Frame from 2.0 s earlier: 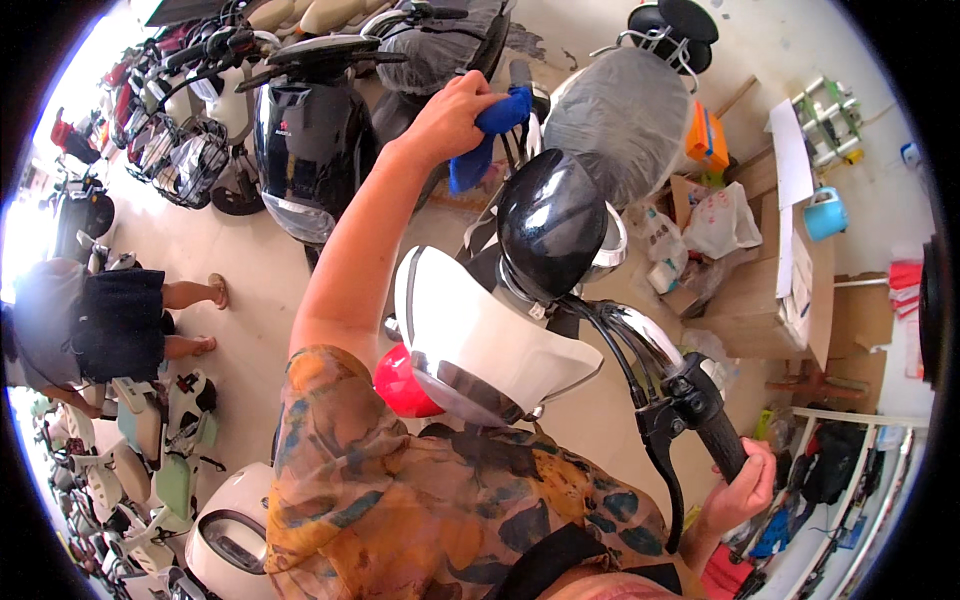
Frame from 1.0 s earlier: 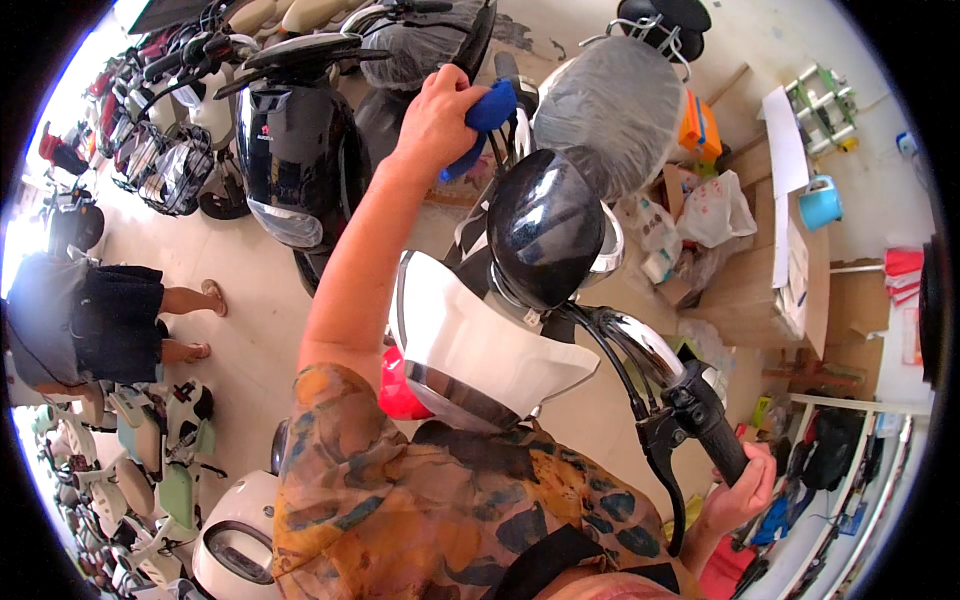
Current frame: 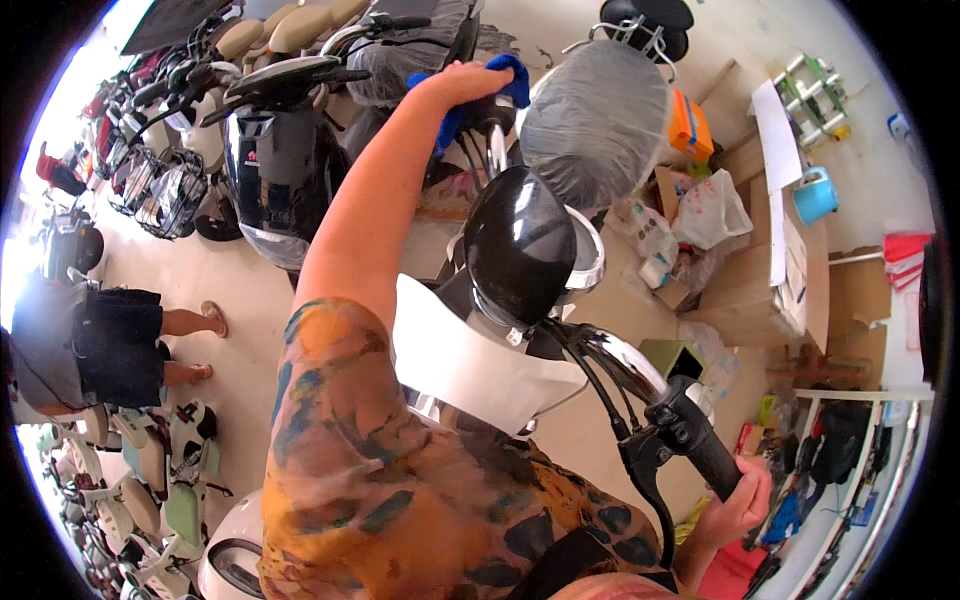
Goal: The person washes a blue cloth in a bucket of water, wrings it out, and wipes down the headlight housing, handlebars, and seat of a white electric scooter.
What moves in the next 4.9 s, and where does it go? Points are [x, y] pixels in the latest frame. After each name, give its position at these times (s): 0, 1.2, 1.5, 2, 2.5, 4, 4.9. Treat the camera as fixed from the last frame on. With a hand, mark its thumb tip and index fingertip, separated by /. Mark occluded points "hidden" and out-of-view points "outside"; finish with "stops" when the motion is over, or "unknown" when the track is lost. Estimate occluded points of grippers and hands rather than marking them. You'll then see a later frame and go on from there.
blue cloth: [502, 81] [448, 77] [482, 135] [468, 112] [446, 238] [635, 323] [569, 332]
left hand: [511, 82]/[492, 78] [444, 81]/[432, 85] [468, 143]/[466, 130] [458, 148]/[454, 120] [453, 281]/[446, 267] [533, 531]/[561, 505] [687, 468]/[670, 489]
right hand: [752, 472]/[739, 463] [752, 465]/[739, 457] [749, 462]/[737, 453] [754, 484]/[745, 460] [744, 455]/[752, 426] [650, 303]/[633, 302] [593, 342]/[575, 331]

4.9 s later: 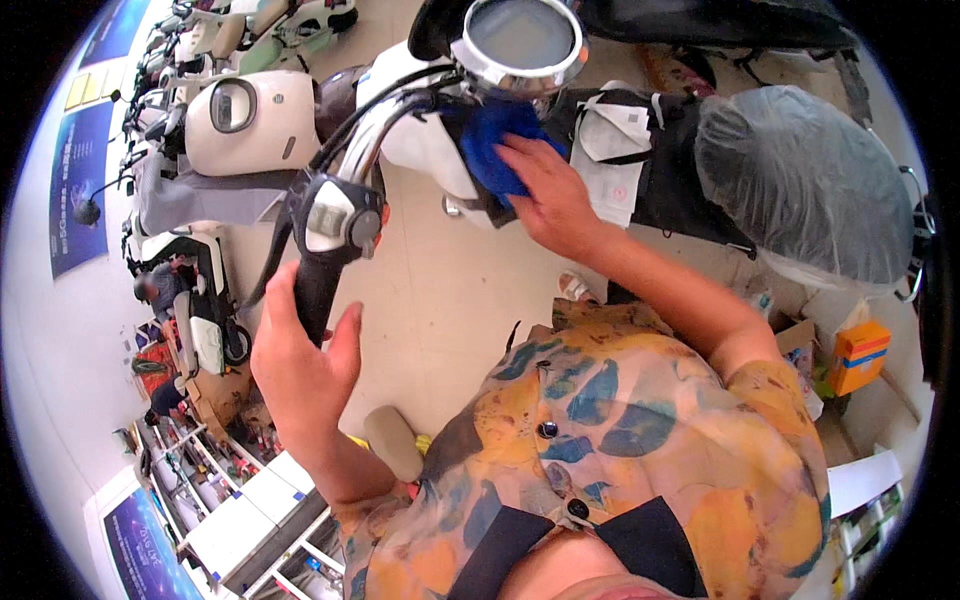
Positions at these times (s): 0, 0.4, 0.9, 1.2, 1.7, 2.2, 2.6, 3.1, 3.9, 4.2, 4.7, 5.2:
blue cloth: [498, 142] [545, 133] [495, 153] [503, 198] [511, 179] [563, 244] [517, 193] [526, 180] [595, 158] [591, 46] [539, 50] [514, 33]
left hand: [350, 308]/[298, 263] [345, 303]/[304, 264] [338, 287]/[328, 268] [324, 290]/[321, 268] [318, 285]/[316, 262] [308, 289]/[306, 259] [308, 297]/[301, 264] [308, 308]/[298, 281] [335, 314]/[314, 293] [337, 298]/[315, 280] [335, 316]/[315, 293] [334, 315]/[311, 293]
right hand: [513, 185]/[496, 143] [567, 150]/[570, 136] [496, 176]/[510, 141] [514, 210]/[518, 195] [502, 213]/[512, 190] [559, 234]/[559, 223] [520, 227]/[510, 213] [504, 227]/[501, 204] [594, 126]/[575, 127] [541, 50]/[542, 39] [544, 62]/[529, 43] [537, 56]/[525, 48]

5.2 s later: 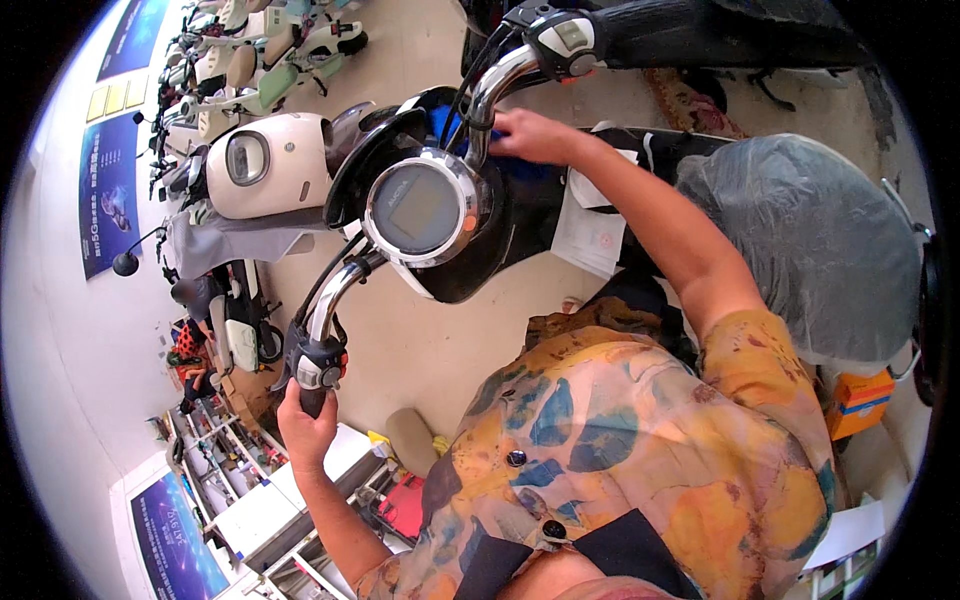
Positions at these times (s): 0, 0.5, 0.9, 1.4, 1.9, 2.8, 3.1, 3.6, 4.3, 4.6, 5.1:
blue cloth: [462, 127] [524, 98] [498, 137] [432, 190] [401, 203] [475, 231] [646, 201] [585, 25] outside outside [523, 23]
right hand: [484, 152]/[476, 140] [540, 130]/[534, 98] [519, 165]/[495, 144] [477, 231]/[462, 204] [428, 246]/[406, 237] [510, 244]/[491, 240] [671, 190]/[663, 164] [609, 6]/outside outside/[497, 8] outside [531, 4]/[502, 15]

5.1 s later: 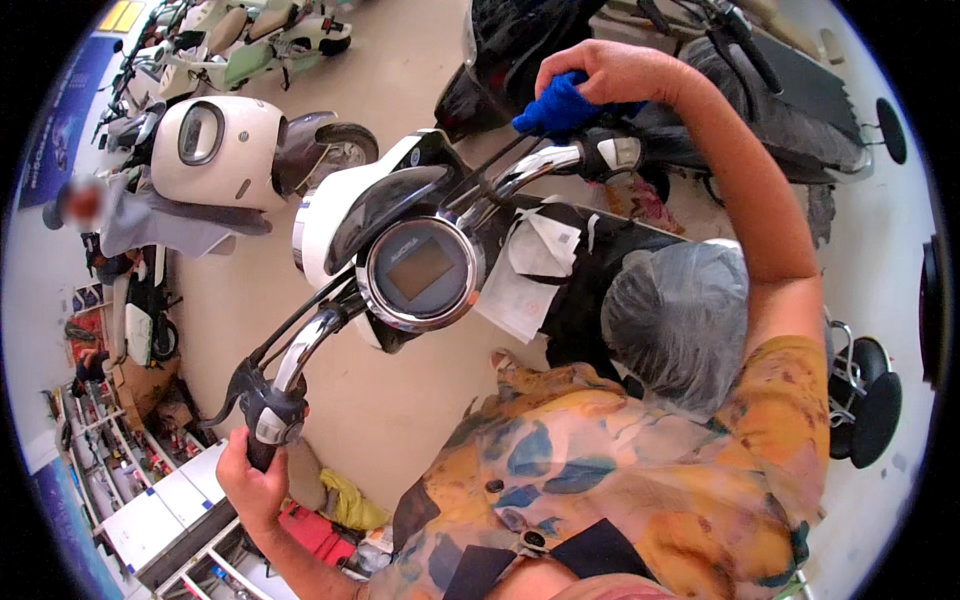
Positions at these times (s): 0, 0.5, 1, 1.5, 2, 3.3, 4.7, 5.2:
blue cloth: [558, 106] [568, 107] [358, 173] [432, 102] [397, 137] [339, 248] [560, 275] [362, 324]
left hand: [278, 446]/[255, 434] [279, 448]/[254, 431] [285, 445]/[257, 431] [294, 477]/[273, 429] [290, 473]/[271, 425] [273, 460]/[256, 432] [273, 434]/[266, 420] [267, 426]/[265, 411]
right hand: [575, 93]/[541, 90] [562, 88]/[550, 80] [373, 153]/[348, 160] [415, 76]/[404, 77] [410, 136]/[419, 122] [331, 251]/[327, 231] [585, 306]/[603, 262] [386, 346]/[363, 323]

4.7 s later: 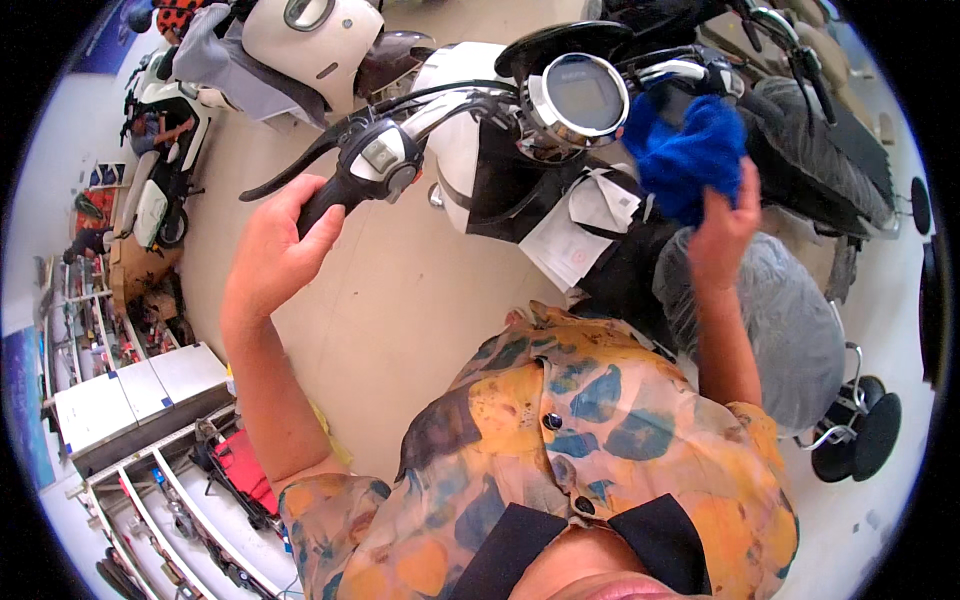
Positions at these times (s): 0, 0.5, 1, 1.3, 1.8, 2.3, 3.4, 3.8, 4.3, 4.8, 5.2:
blue cloth: [686, 153] [473, 156] [529, 297] [481, 195] [538, 191] [508, 186] [565, 201] [560, 178] [557, 162] [543, 207] [560, 172]
left hand: [338, 214]/[332, 202] [337, 200]/[335, 192] [333, 199]/[333, 194] [334, 196]/[334, 191] [319, 206]/[322, 196] [289, 210]/[296, 198] [281, 191]/[286, 190] [281, 190]/[286, 192] [284, 195]/[290, 196] [288, 192]/[292, 193] [277, 193]/[278, 198]
right hand: [700, 183]/[720, 152] [481, 193]/[480, 150] [534, 285]/[523, 270] [490, 213]/[505, 178] [553, 201]/[562, 183] [514, 193]/[516, 181] [579, 187]/[566, 189] [553, 170]/[561, 167] [542, 155]/[557, 157] [553, 197]/[553, 185] [556, 178]/[565, 160]

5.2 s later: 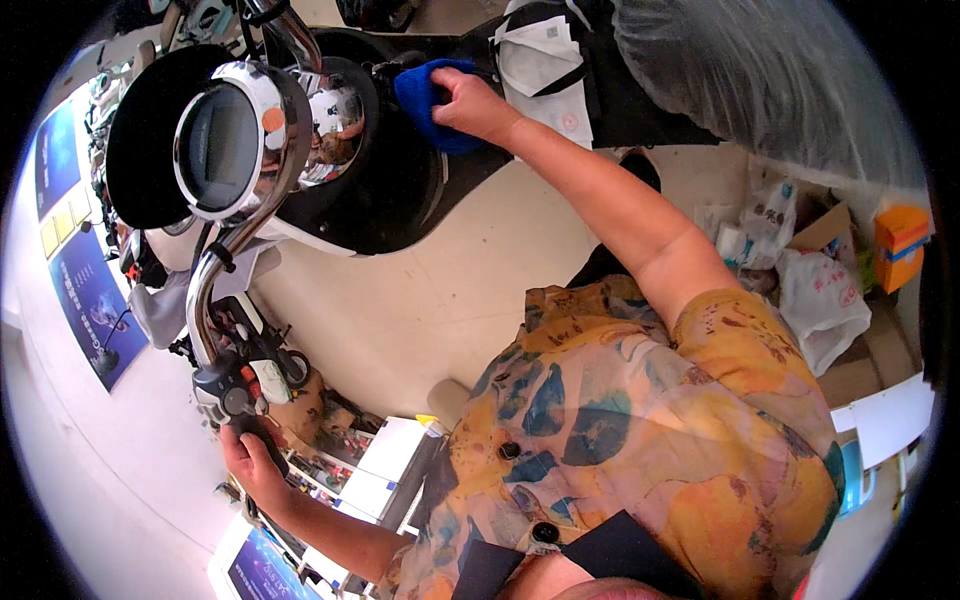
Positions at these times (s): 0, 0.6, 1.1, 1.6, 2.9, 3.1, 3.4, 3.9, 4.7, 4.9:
blue cloth: [429, 102] [476, 74] [421, 78] hidden [408, 36] [285, 42] [282, 65] [275, 62] outside [477, 104]
left hand: [240, 425]/[248, 417] [263, 445]/[262, 427] [260, 445]/[266, 423] [260, 448]/[284, 437] [264, 432]/[279, 422] [267, 431]/[278, 422] [281, 436]/[275, 423] [264, 429]/[280, 423] [258, 440]/[218, 445] [410, 336]/[373, 293]
right hand: [430, 112]/[421, 86] [476, 69]/[465, 68] [408, 72]/[419, 66] [396, 25]/[391, 18] [413, 28]/[412, 25] [299, 46]/[277, 37] [299, 59]/[277, 52] [284, 59]/[271, 51] outside [496, 85]/[447, 88]

